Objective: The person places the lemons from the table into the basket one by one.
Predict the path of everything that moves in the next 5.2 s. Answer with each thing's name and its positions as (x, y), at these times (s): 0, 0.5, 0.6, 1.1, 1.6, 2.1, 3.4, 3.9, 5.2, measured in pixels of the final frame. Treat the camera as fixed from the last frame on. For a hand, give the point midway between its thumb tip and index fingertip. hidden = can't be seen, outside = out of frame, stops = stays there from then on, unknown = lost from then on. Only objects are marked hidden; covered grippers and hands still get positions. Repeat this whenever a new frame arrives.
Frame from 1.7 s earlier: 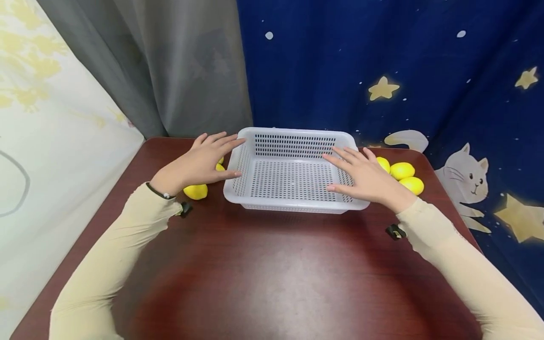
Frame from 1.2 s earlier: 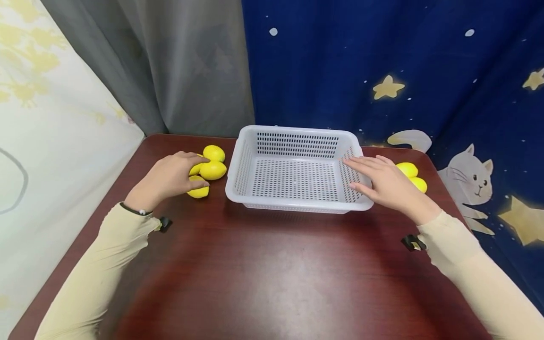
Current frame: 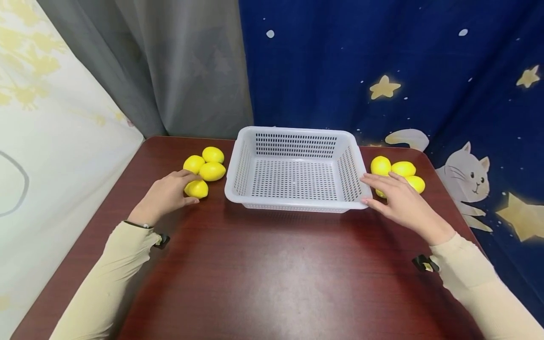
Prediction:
yellow lemon: (196, 189) (196, 189) (196, 189) (196, 189) (196, 189) (199, 188) (202, 187) (208, 164) (255, 138)
left hand: (193, 191) (192, 189) (192, 189) (191, 189) (191, 190) (192, 188) (196, 186) (203, 164) (252, 139)
right hand: (358, 191) (360, 203) stops

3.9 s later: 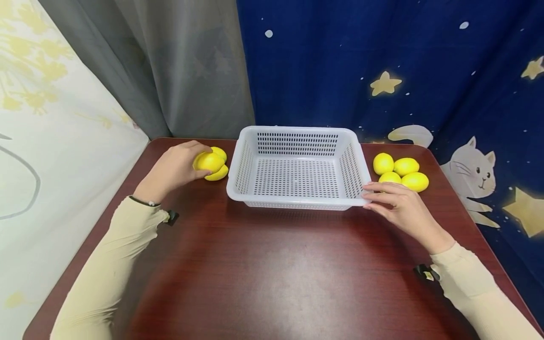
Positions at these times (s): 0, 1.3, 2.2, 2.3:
yellow lemon: (209, 163) (255, 137) (286, 132) (287, 132)
left hand: (204, 164) (252, 138) (285, 133) (284, 133)

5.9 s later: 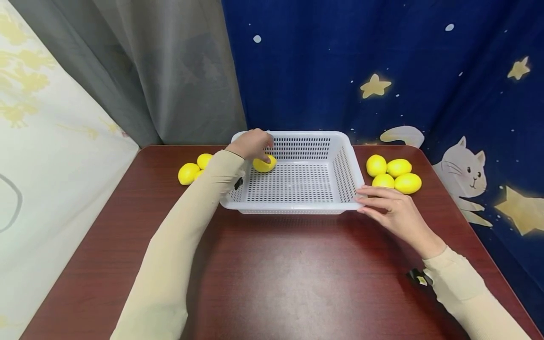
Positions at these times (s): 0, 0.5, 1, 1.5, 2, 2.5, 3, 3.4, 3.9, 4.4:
left hand: (266, 155) (260, 136) (229, 127) (213, 144) (208, 164) (206, 175) (207, 181) stops

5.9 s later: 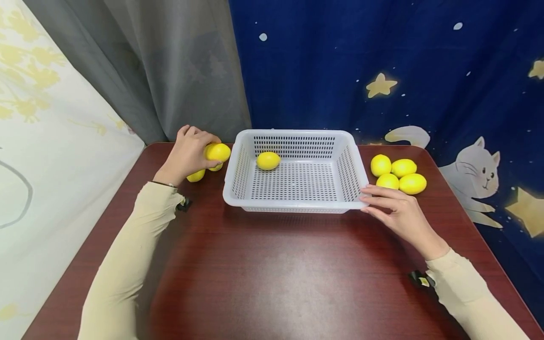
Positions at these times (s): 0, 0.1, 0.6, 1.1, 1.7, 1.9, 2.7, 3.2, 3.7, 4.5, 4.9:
yellow lemon: (218, 153) (219, 150) (229, 141) (241, 134) (263, 125) (269, 124) (289, 128) (293, 137) (298, 148) (296, 154) (295, 157)
left hand: (214, 153) (215, 150) (226, 142) (238, 134) (261, 125) (266, 125) (286, 129) (291, 138) (295, 150) (294, 156) (294, 158)

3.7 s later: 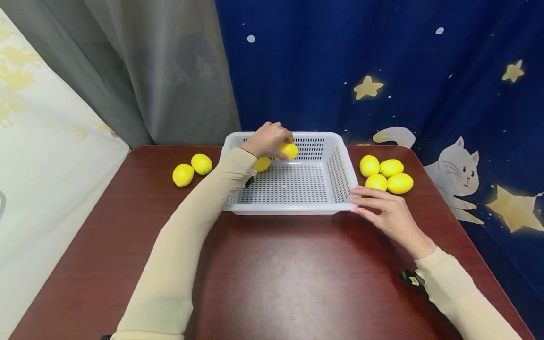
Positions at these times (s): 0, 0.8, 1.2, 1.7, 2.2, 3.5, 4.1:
yellow lemon: (288, 150) (287, 156) (286, 159) (286, 163) stops
left hand: (286, 152) (285, 158) (284, 160) (284, 164) (284, 163) (286, 147) (272, 138)

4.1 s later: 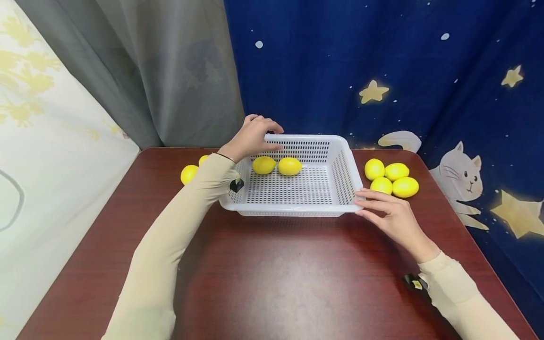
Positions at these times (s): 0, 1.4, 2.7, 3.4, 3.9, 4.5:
left hand: (278, 140) (230, 135) (186, 163) (183, 175) (183, 180) (180, 175)

